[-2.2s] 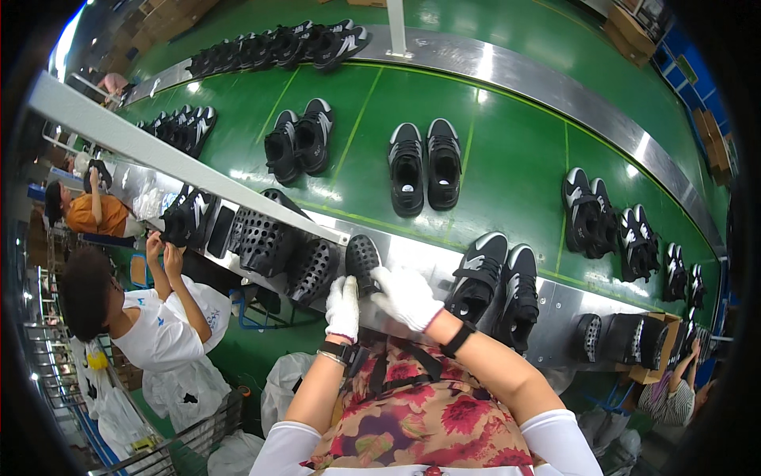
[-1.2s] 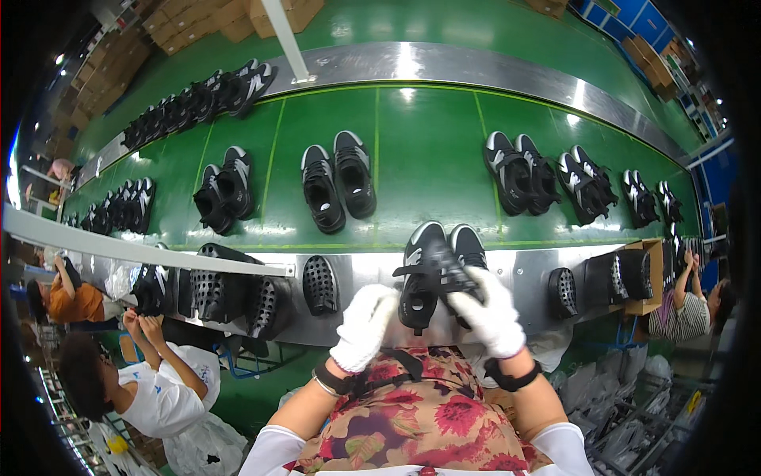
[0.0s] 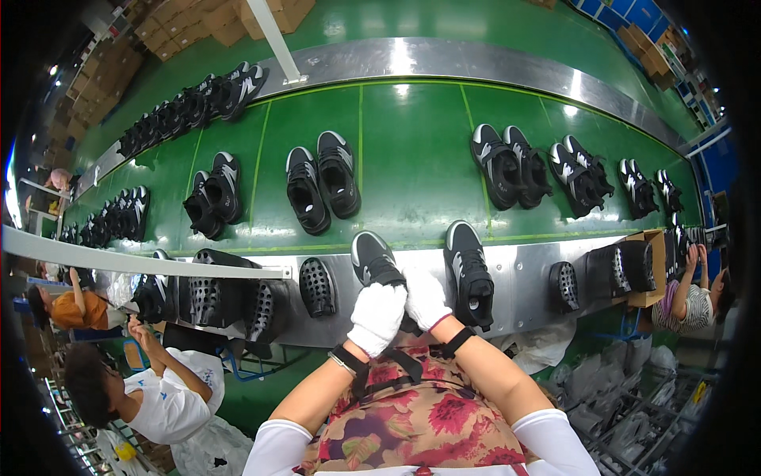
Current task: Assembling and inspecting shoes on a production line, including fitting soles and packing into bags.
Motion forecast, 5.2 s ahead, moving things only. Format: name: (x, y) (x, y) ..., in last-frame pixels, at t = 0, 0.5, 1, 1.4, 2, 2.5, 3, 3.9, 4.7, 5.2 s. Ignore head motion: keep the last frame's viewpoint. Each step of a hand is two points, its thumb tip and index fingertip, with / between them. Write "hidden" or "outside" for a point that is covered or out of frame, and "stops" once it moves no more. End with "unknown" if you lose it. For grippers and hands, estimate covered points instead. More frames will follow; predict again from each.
black and grey sneaker: (380, 271) (380, 272) (384, 281) (388, 279) (397, 229) (380, 187) stops
black and grey sneaker: (470, 274) (470, 274) (470, 274) (470, 274) (431, 211) (411, 172) stops
black and grey sneaker: (495, 167) (495, 167) (495, 167) (495, 167) (495, 167) (480, 162) (432, 252) (425, 262) stops
black and grey sneaker: (527, 165) (527, 165) (527, 165) (527, 165) (527, 165) (513, 158) (473, 257) (471, 278) (478, 268) (478, 259)
black perforated shoe insert: (564, 287) (564, 287) (564, 287) (564, 287) (564, 287) (564, 287) (564, 287) (575, 286) (496, 335) hidden
left hand: (398, 300)/(398, 294) (400, 304)/(399, 294) (369, 298)/(372, 300) (380, 308)/(379, 308) (390, 250)/(377, 249) (369, 267)/(362, 254) (439, 295)/(418, 260) (405, 294)/(390, 265) (478, 309)/(485, 293) (472, 289)/(472, 283)
right hand: (404, 285)/(407, 275) (402, 281)/(396, 272) (402, 282)/(398, 274) (418, 284)/(416, 274) (427, 261)/(430, 244) (498, 209)/(503, 187) (435, 311)/(446, 297) (577, 321)/(579, 309) (492, 352)/(508, 339) (469, 305)/(482, 297)

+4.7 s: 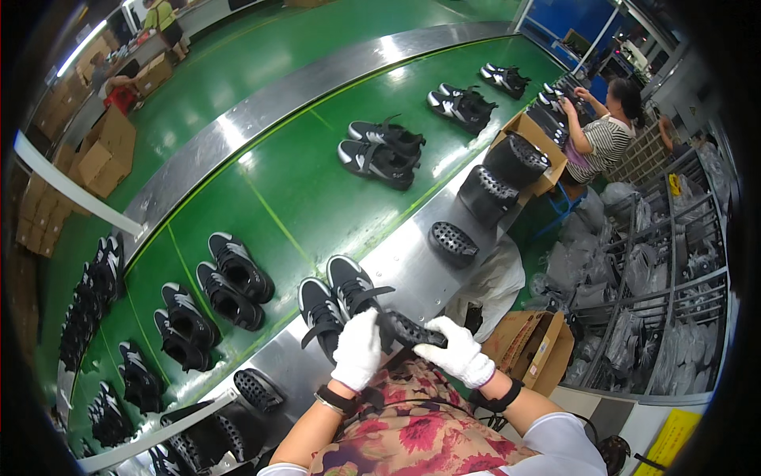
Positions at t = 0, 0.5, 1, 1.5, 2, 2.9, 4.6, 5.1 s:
black and grey sneaker: (321, 317) (321, 317) (321, 317) (321, 317) (321, 317) (321, 317) (293, 336) (298, 333)
black and grey sneaker: (356, 292) (354, 282) (340, 291) (352, 302) (351, 303) (352, 288) stops
black perforated shoe insert: (258, 390) (258, 390) (258, 390) (258, 390) (258, 390) (253, 389) (333, 361) hidden
left hand: (377, 325)/(375, 308) (366, 309)/(363, 304) (365, 319)/(364, 315) (350, 326)/(347, 314) (351, 328)/(340, 315) (260, 407)/(260, 405) (310, 351)/(304, 339) (315, 350)/(306, 338)
right hand: (416, 350)/(427, 328) (372, 324)/(380, 310) (368, 309)/(372, 298) (369, 293)/(368, 288) (377, 321)/(380, 312) (276, 409)/(262, 398) (319, 354)/(324, 329) (323, 333)/(317, 321)

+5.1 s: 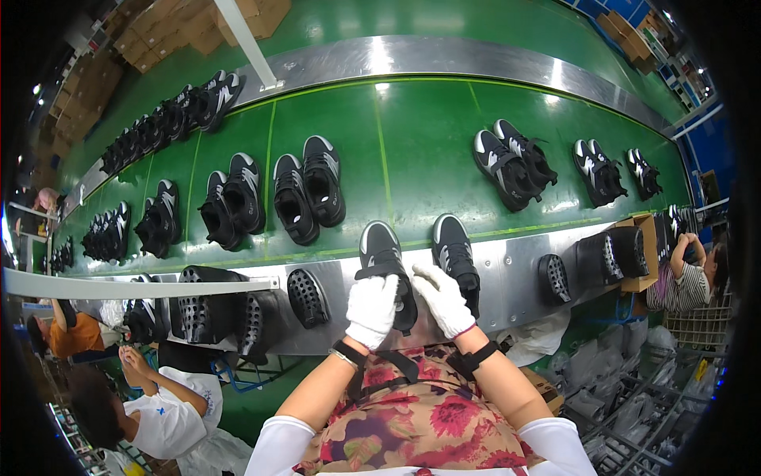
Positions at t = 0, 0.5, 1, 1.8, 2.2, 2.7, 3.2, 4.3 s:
black and grey sneaker: (386, 269) (388, 277) (371, 187) stops
black and grey sneaker: (503, 170) (503, 170) (503, 170) (503, 170) (475, 178) (419, 282) (415, 267) (415, 267)
black and grey sneaker: (526, 154) (526, 154) (526, 154) (526, 154) (509, 166) (479, 274) stops
black perforated shoe insert: (553, 280) (553, 280) (553, 280) (553, 280) (553, 280) (553, 280) (554, 281) (509, 335)
left hand: (394, 295)/(393, 279) (358, 292)/(356, 286) (364, 305)/(358, 295) (348, 227)/(333, 217) (385, 264)/(377, 251) (422, 318)/(407, 269) (466, 320)/(478, 285) (481, 312)/(478, 291)
right hand: (413, 284)/(412, 269) (404, 280)/(401, 270) (433, 288)/(429, 277) (481, 206)/(484, 192) (494, 212)/(494, 202) (452, 339)/(457, 319) (562, 307)/(562, 295) (504, 352)/(518, 338)

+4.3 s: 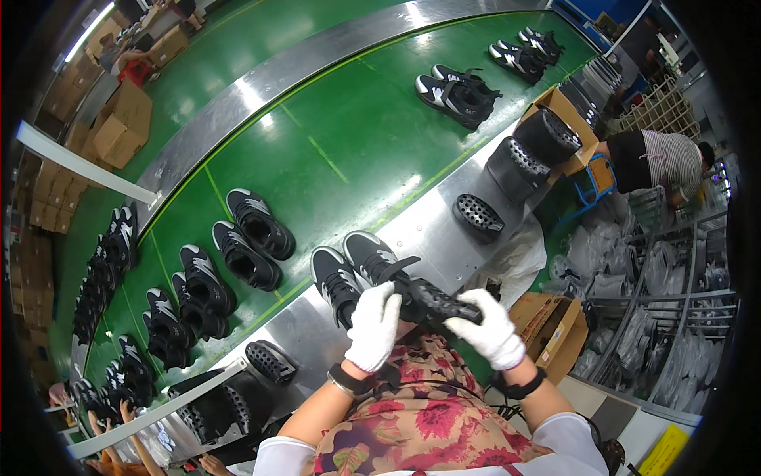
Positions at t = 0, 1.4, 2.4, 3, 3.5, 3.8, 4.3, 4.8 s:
black and grey sneaker: (380, 269) (376, 270) (373, 269) (359, 264) stops
black perforated shoe insert: (270, 362) (270, 362) (270, 362) (270, 362) (264, 358) (262, 374) (322, 298) (379, 338)
left hand: (402, 300)/(389, 281) (373, 299)/(375, 280) (373, 300)/(366, 286) (287, 369)/(275, 364) (277, 376)/(275, 376) (259, 381)/(259, 376) (307, 344)/(305, 332) (343, 325)/(335, 322)
right hand: (447, 325)/(457, 302) (442, 275)/(442, 265) (395, 278)/(395, 277) (383, 268)/(368, 253) (290, 378)/(277, 369) (294, 385)/(279, 374) (338, 324)/(336, 284) (396, 345)/(389, 319)

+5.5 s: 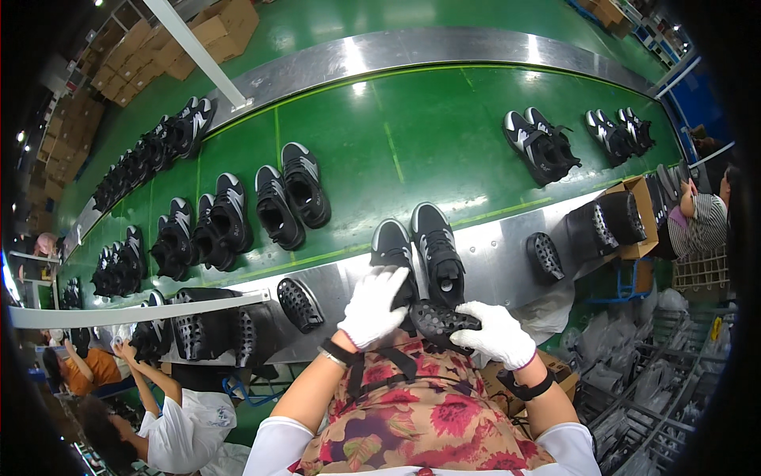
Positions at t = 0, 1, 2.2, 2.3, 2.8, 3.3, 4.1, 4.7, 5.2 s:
black and grey sneaker: (392, 259) (369, 264) (373, 270) (374, 270) (368, 230) (333, 192) stops
black and grey sneaker: (438, 255) (438, 255) (438, 255) (438, 255) (401, 205) (363, 168) stops
black and grey sneaker: (531, 148) (531, 148) (531, 148) (531, 148) (531, 148) (514, 156) (402, 274) (415, 277) (412, 257)
black and grey sneaker: (552, 139) (552, 139) (552, 139) (552, 139) (552, 139) (537, 143) (490, 250) (536, 261) (536, 261)
black perforated shoe insert: (545, 257) (545, 257) (545, 257) (545, 257) (545, 257) (545, 257) (545, 257) (545, 258) (474, 290)
left hand: (404, 306)/(402, 269) (387, 298)/(391, 286) (368, 298)/(368, 294) (366, 308)/(362, 300) (361, 246)/(344, 238) (347, 272)/(340, 261) (401, 305)/(387, 265) (403, 310)/(400, 285) (438, 294)/(430, 252)
right hand: (454, 337)/(457, 309) (389, 285)/(400, 273) (399, 279)/(395, 267) (419, 280)/(417, 267) (406, 253)/(407, 241) (533, 189)/(537, 173) (446, 326)/(446, 310) (557, 282)/(553, 271) (496, 321)/(495, 308)

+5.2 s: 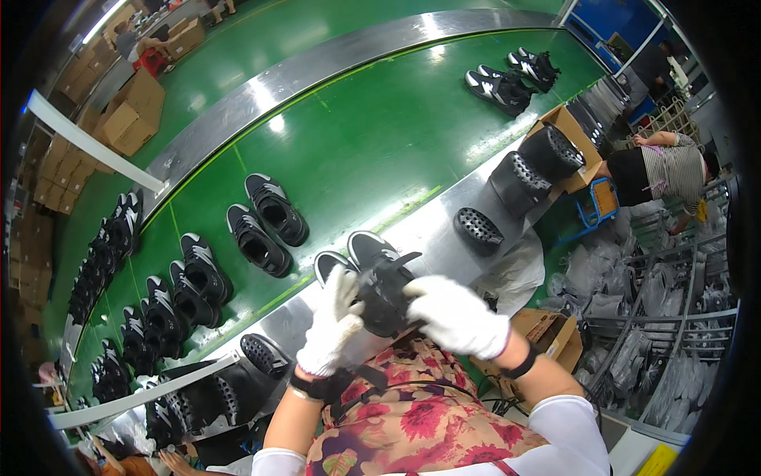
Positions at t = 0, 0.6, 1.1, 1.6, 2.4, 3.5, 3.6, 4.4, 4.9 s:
black and grey sneaker: (372, 253) (384, 260) (386, 258) (373, 258) (375, 274) stops
black perforated shoe insert: (386, 297) (444, 303) (402, 297) hidden hidden hidden hidden hidden hidden
left hand: (357, 312)/(341, 273) (414, 297)/(408, 280) (390, 287)/(386, 282) (386, 295)/(386, 288) (367, 308)/(364, 294) (271, 366)/(267, 368) (270, 367)/(265, 369) (253, 360)/(265, 344) (257, 364)/(261, 358)
right hand: (429, 317)/(420, 306) (451, 321)/(459, 300) (402, 311)/(408, 289) (392, 284)/(395, 271) (393, 293)/(393, 291) (291, 364)/(280, 356) (292, 363)/(281, 356) (316, 377)/(304, 357) (312, 374)/(295, 358)

